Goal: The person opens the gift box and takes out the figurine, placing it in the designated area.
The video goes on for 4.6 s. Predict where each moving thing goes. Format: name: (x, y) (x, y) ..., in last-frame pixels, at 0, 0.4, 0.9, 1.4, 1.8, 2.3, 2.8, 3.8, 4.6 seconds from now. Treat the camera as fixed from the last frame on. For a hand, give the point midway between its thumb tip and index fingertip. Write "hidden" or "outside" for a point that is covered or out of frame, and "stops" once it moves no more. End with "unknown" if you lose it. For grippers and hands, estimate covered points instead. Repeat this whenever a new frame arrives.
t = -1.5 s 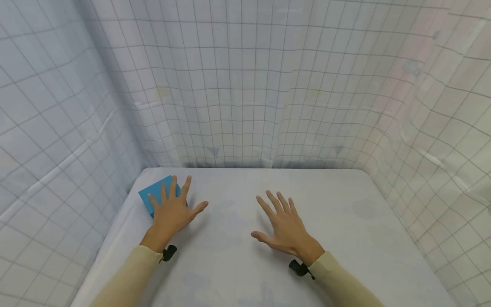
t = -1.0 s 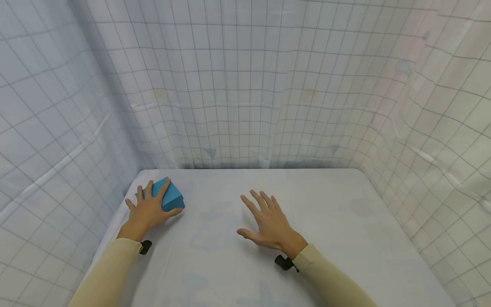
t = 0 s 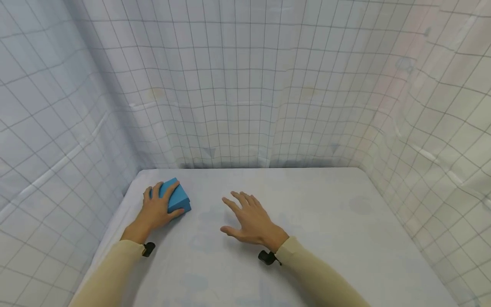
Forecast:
blue gift box base: (173, 204) (183, 204) (196, 209) (207, 213) (214, 215) (221, 220) (226, 223) (238, 228) (249, 231)
blue gift box lid: (170, 194) (180, 195) (193, 198) (205, 202) (212, 205) (220, 208) (226, 211) (238, 217) (248, 220)
left hand: (173, 196) (183, 197) (194, 201) (206, 205) (208, 209) (214, 213) (218, 214) (230, 218) (238, 220)
right hand: (215, 213) (209, 212) (204, 210) (205, 209) (209, 208) (217, 214) (221, 215) (234, 223) (247, 226)

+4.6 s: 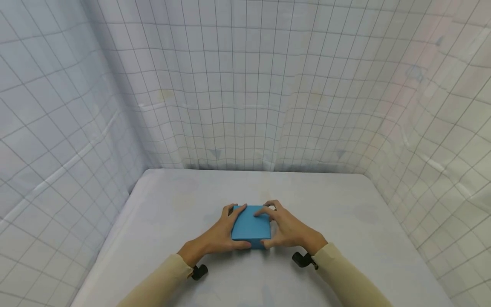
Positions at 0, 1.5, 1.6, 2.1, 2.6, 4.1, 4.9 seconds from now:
blue gift box base: (251, 235) (260, 238) stops
blue gift box lid: (251, 223) (261, 223) (261, 223) (261, 223) (261, 223) (258, 222) (258, 218)
right hand: (250, 229) (259, 229) (259, 229) (259, 228) (265, 221) (261, 222) (261, 217)

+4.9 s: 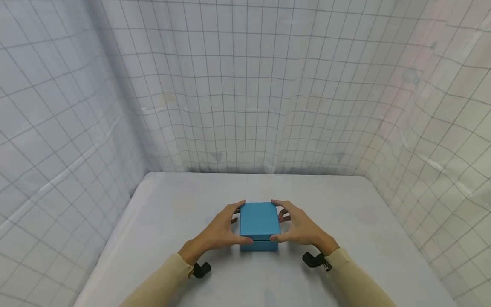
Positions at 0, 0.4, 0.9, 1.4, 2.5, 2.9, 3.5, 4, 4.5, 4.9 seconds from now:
blue gift box lid: (259, 219) (258, 212) (251, 206) (237, 197) (210, 197) (205, 200) (204, 206) (204, 211) stops
left hand: (242, 219) (240, 213) (232, 203) (215, 193) (191, 190) (188, 193) (187, 208) (188, 212) (196, 210) (206, 209)
right hand: (263, 218) (262, 212) (256, 199) (243, 193) (219, 197) (214, 204) (209, 218) (208, 222) (211, 217) (216, 215)

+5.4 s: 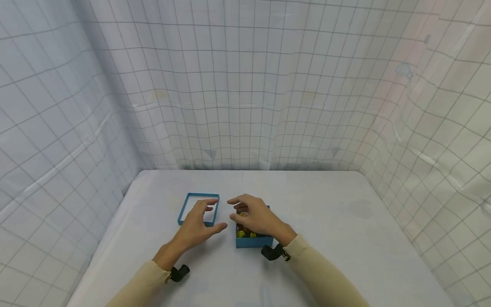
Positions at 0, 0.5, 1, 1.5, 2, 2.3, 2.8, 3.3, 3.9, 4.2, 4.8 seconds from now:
small red, white and yellow figurine: (245, 215) (245, 215) (245, 215) (245, 215) (245, 215) (246, 216) (246, 216) (246, 215) (248, 214) (248, 211) (251, 206)
left hand: (214, 212) (225, 215) (235, 218) (239, 222) stops
right hand: (222, 210) (230, 210) (235, 214) (234, 218) (234, 220) (234, 221) (233, 221) (233, 221) (234, 219) (234, 217) (235, 212)

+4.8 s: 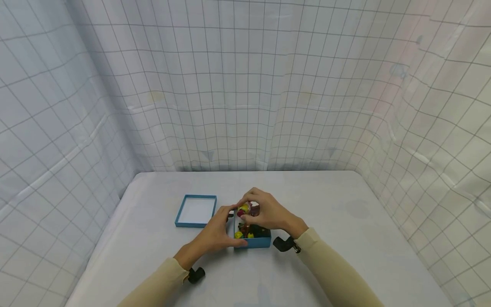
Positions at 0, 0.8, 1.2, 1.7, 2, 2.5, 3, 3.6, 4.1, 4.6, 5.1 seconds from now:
small red, white and yellow figurine: (248, 206) (252, 205) (257, 202) (261, 200) (264, 199) (271, 196) (278, 195) (281, 200) (281, 200) (281, 201) (279, 204)
right hand: (232, 213) (236, 211) (241, 209) (247, 204) (252, 202) (257, 199) (263, 200) (268, 195) (271, 196) (273, 199) (271, 204)

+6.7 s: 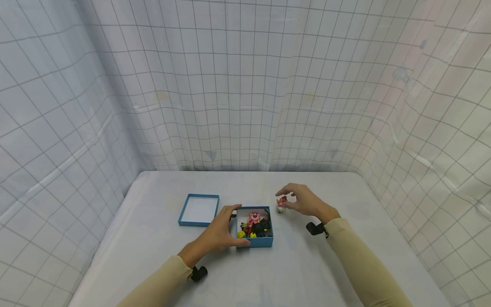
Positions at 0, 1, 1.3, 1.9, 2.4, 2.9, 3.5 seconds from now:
right hand: (271, 201) (260, 208) (255, 214) (249, 226) stops

